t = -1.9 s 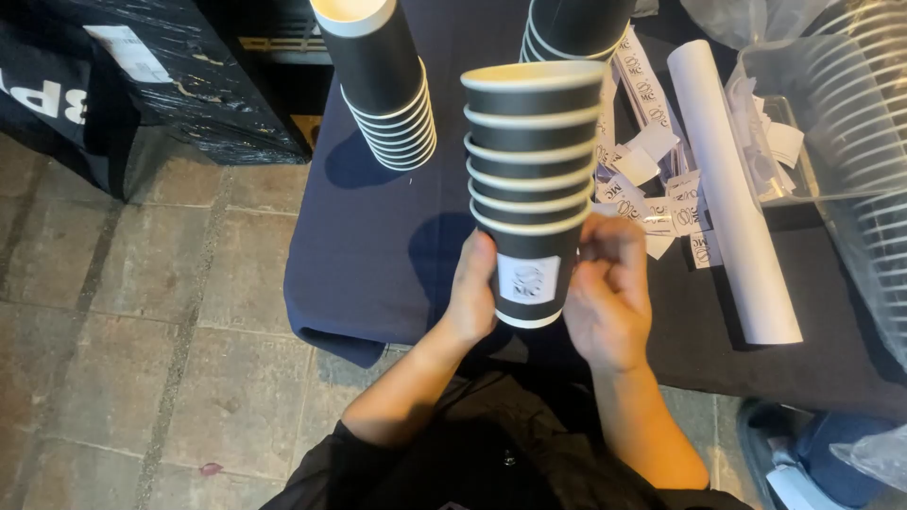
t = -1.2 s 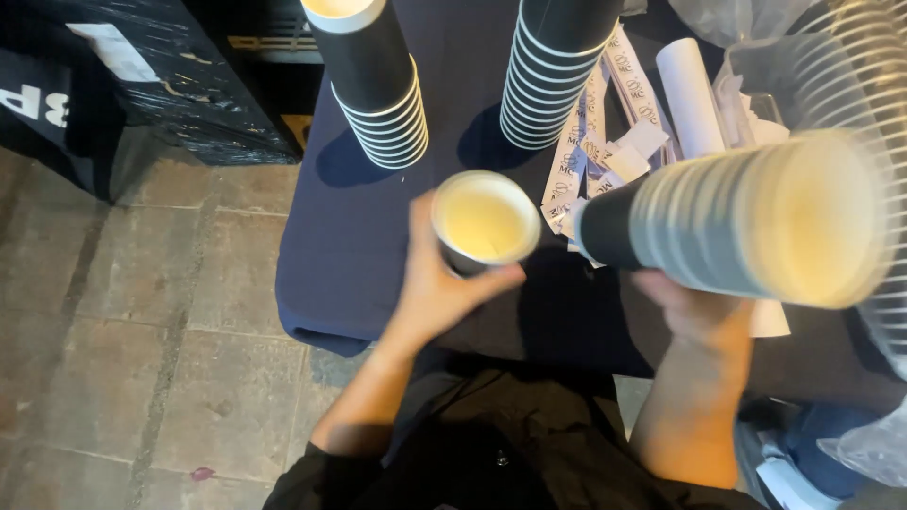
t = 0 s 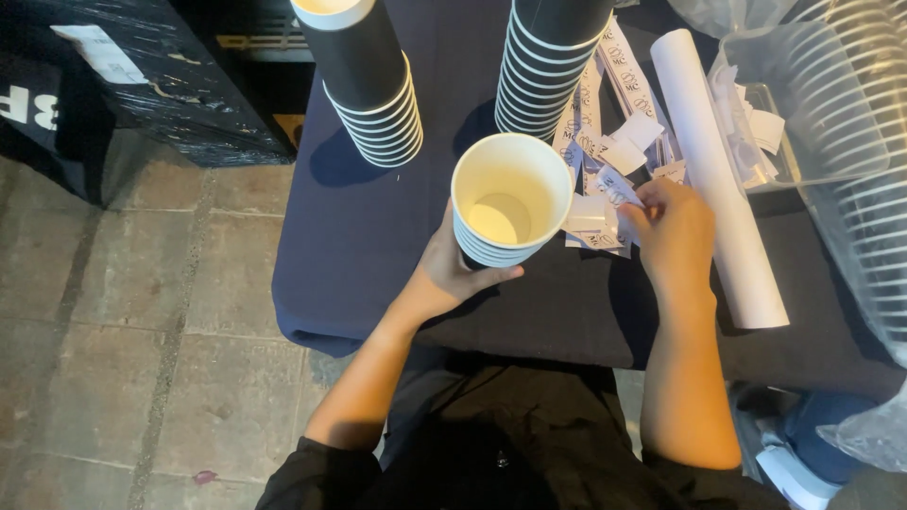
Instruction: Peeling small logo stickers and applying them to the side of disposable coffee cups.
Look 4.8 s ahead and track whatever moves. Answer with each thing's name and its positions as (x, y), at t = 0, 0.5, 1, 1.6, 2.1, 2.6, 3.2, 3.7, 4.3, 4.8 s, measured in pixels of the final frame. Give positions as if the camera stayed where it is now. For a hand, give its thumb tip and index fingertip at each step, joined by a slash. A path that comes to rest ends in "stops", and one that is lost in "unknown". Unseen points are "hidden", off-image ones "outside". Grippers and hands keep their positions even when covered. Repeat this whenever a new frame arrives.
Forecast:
short stack of black paper cups: (506, 220) (516, 211) (515, 188) stops
black paper cup: (512, 191) (522, 183) (523, 153) stops
white MC logo sticker: (618, 188) (652, 201) (586, 243) (568, 268) (561, 251) (567, 261) (572, 266) (570, 267) (569, 266) (562, 264)
left hand: (528, 274)/(462, 175) (521, 271)/(483, 174) (532, 253)/(451, 161) (553, 286)/(560, 289) (559, 278)/(565, 275) (560, 293)/(579, 290) (560, 300)/(584, 297) (560, 296)/(582, 296) (560, 292)/(581, 295) (565, 289)/(577, 291)
right hand: (623, 206)/(638, 200) (684, 222)/(655, 187) (595, 232)/(599, 216) (626, 240)/(605, 241) (572, 274)/(574, 265) (576, 291)/(581, 283) (579, 301)/(586, 290) (582, 301)/(587, 288) (580, 303)/(585, 290) (578, 295)/(582, 287)

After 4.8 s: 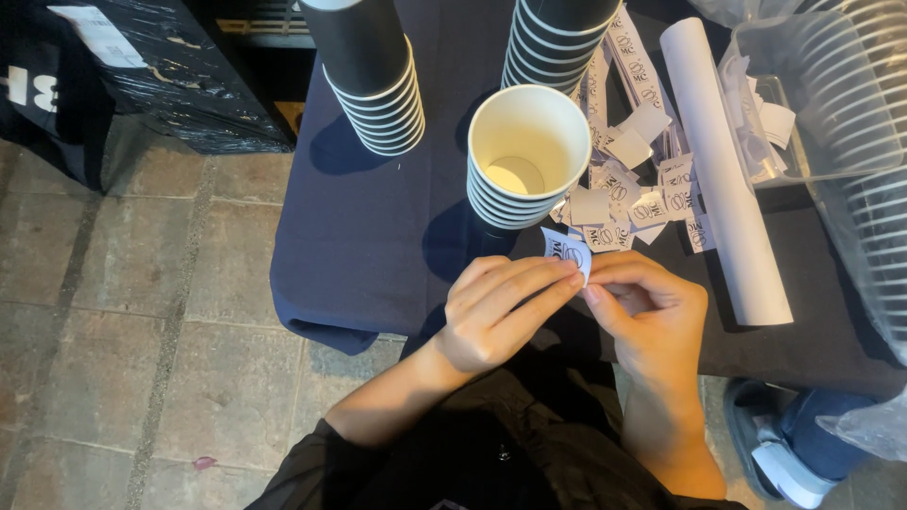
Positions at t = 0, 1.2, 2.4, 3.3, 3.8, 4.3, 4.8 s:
short stack of black paper cups: (522, 177) (522, 177) (533, 166) (534, 166) (545, 182) (561, 189) (550, 175)
black paper cup: (530, 140) (530, 140) (531, 78) (534, 78) (546, 92) (568, 101) (547, 92)
black paper cup: hidden hidden (533, 236) (535, 241) (544, 253) (554, 267) (553, 263)
white MC logo sticker: (567, 254) (565, 275) (558, 245) (553, 247) (558, 259) (561, 275) (576, 262)
left hand: (570, 278)/(582, 281) (537, 277)/(545, 276) (519, 209)/(534, 184) (518, 214)/(523, 179) (525, 228)/(530, 195) (530, 237)/(547, 202) (544, 244)/(523, 178)
right hand: (582, 286)/(586, 278) (674, 193)/(664, 171) (572, 250)/(573, 268) (564, 253)/(570, 258) (557, 242)/(595, 241) (587, 249)/(616, 211) (554, 265)/(614, 197)

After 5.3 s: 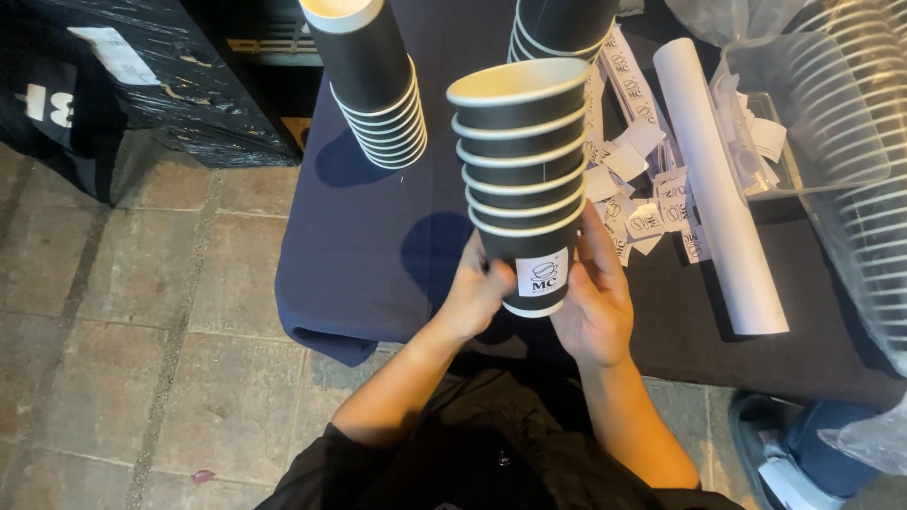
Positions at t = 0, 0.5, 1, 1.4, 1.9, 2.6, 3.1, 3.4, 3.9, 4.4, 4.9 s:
short stack of black paper cups: (526, 184) (603, 252) (674, 245) (528, 244) (531, 233) (537, 190) (537, 167) stops
black paper cup: (519, 95) (655, 229) (715, 244) hidden hidden hidden hidden hidden hidden hidden hidden
black paper cup: (531, 271) (537, 284) (445, 190) (555, 185) (537, 209) (546, 155) (547, 128) stops
white MC logo sticker: hidden hidden hidden hidden hidden (656, 210) (575, 237) (577, 247) (549, 242) stops
left hand: (515, 260)/(521, 208) (568, 327)/(548, 234) (515, 247)/(455, 172) (563, 251)/(511, 130) (533, 295)/(518, 205) (550, 239)/(477, 169) (531, 224)/(494, 144) (531, 259)/(536, 253) (547, 271)/(552, 268) (550, 277)/(559, 278) (551, 276)/(561, 279)
right hand: (574, 270)/(585, 207) (540, 294)/(570, 237) (611, 290)/(635, 212) (506, 273)/(534, 196) (625, 213)/(650, 200) (664, 203)/(665, 195) (589, 218)/(582, 210) (570, 243)/(593, 220) (557, 277)/(561, 271) stops

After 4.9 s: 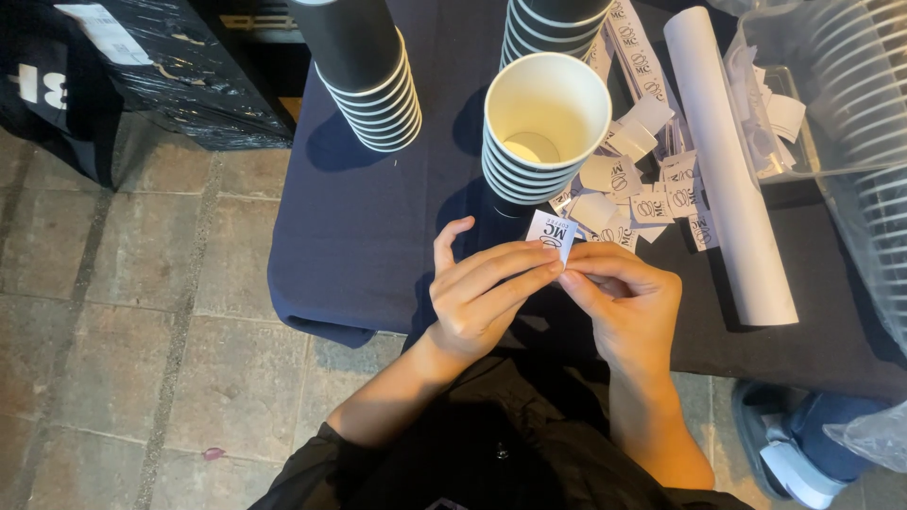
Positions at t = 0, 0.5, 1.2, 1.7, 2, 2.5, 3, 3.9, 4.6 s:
short stack of black paper cups: (539, 147) (539, 147) (539, 147) (539, 147) (539, 147) (539, 147) (539, 147) (541, 169) (531, 168)
black paper cup: (548, 109) (548, 109) (548, 109) (548, 109) (548, 109) (548, 109) (548, 109) (545, 80) (534, 80)
white MC logo sticker: (551, 235) (547, 236) (544, 235) (544, 238) (531, 256) (535, 255) (561, 253) (555, 245) (548, 244)
left hand: (548, 270)/(558, 273) (546, 269)/(556, 275) (542, 267)/(554, 274) (539, 272)/(554, 275) (536, 281)/(542, 290) (513, 252)/(507, 255) (519, 236)/(490, 195) (525, 192)/(540, 177) (516, 194)/(530, 172)
right hand: (561, 273)/(568, 261) (558, 274)/(564, 262) (558, 274)/(564, 262) (559, 272)/(563, 267) (546, 288)/(551, 284) (695, 192)/(696, 168) (565, 256)/(577, 257) (566, 243)/(576, 257) (552, 236)/(566, 247)

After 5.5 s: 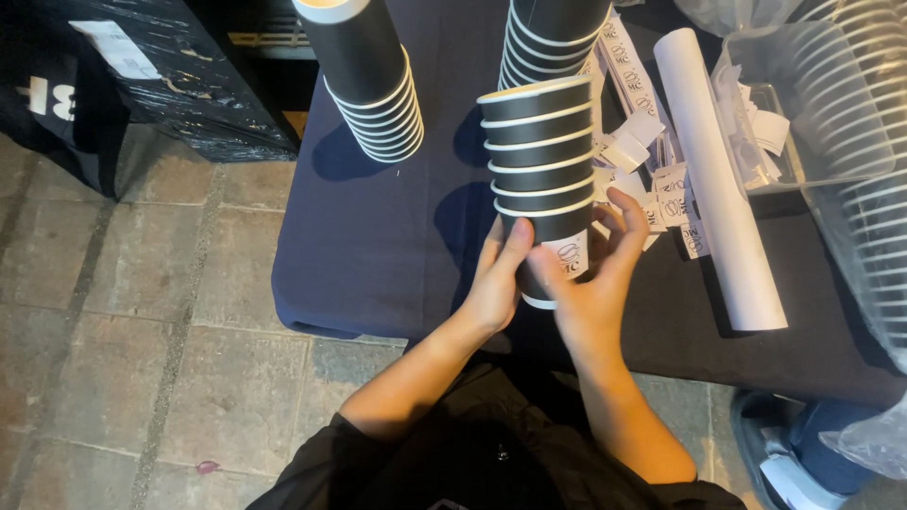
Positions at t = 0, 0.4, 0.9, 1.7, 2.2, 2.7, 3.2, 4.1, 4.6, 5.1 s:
short stack of black paper cups: (541, 184) (529, 183) (585, 226) (587, 245) (703, 201) (525, 211) (543, 192) (510, 180) (503, 177) (483, 169)
black paper cup: (536, 102) (526, 93) (622, 186) (624, 199) (764, 171) hidden hidden hidden hidden hidden
black paper cup: (547, 256) (535, 260) (537, 288) (524, 314) (430, 189) (526, 180) (554, 161) (517, 146) (508, 141) (486, 133)
white MC logo sticker: (567, 255) (540, 263) (546, 310) (530, 345) hidden hidden hidden hidden hidden hidden
white MC logo sticker: hidden hidden hidden hidden hidden hidden hidden (647, 195) (661, 202) (620, 231)
left hand: (530, 211)/(533, 189) (502, 210)/(540, 192) (559, 300)/(544, 224) (552, 340)/(546, 291) (483, 225)/(400, 141) (534, 258)/(511, 134) (540, 270)/(507, 152) (528, 240)/(482, 161) (521, 236)/(476, 161) (518, 232)/(442, 152)
right hand: (531, 252)/(617, 196) (572, 268)/(619, 206) (559, 276)/(639, 180) (555, 289)/(593, 195) (624, 266)/(670, 190) (517, 270)/(554, 167) (581, 244)/(597, 211) (631, 210)/(646, 202) (681, 200)/(671, 194) (635, 237)/(625, 232)

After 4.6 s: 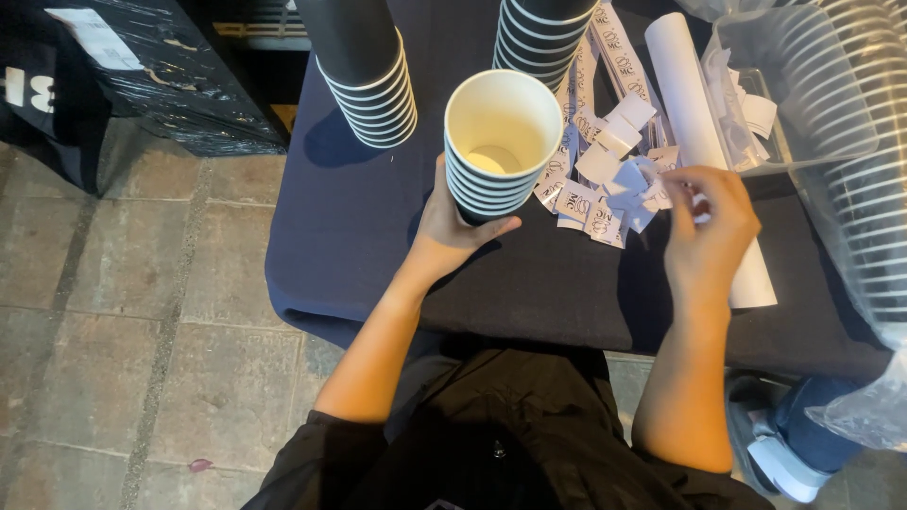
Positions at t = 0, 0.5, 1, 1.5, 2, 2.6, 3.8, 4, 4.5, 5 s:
short stack of black paper cups: (497, 162) (478, 153) (480, 153) (480, 153) (480, 153) (480, 153) (480, 153) (480, 153) (480, 153) (498, 167)
black paper cup: (503, 123) (481, 115) (484, 119) (484, 119) (484, 119) (484, 119) (484, 119) (484, 119) (484, 119) (489, 88)
white MC logo sticker: (653, 186) (613, 214) (571, 255) (557, 219) (552, 223) (553, 219) (564, 247) (554, 235) (564, 231) (562, 252)
left hand: (516, 221)/(470, 146) (513, 217)/(436, 137) (552, 262)/(562, 257) (549, 246)/(557, 245) (547, 254)/(562, 252) (550, 243)/(565, 245) (542, 247)/(538, 249) (535, 237)/(532, 233) (501, 218)/(423, 175) (520, 218)/(511, 177)
right hand: (673, 183)/(663, 177) (628, 220)/(618, 215) (588, 251)/(578, 248) (558, 255)/(562, 250) (560, 258)/(565, 253) (562, 260)/(569, 250) (703, 101)/(695, 80) (585, 218)/(586, 199) (585, 222)/(586, 233) (576, 243)/(571, 248)

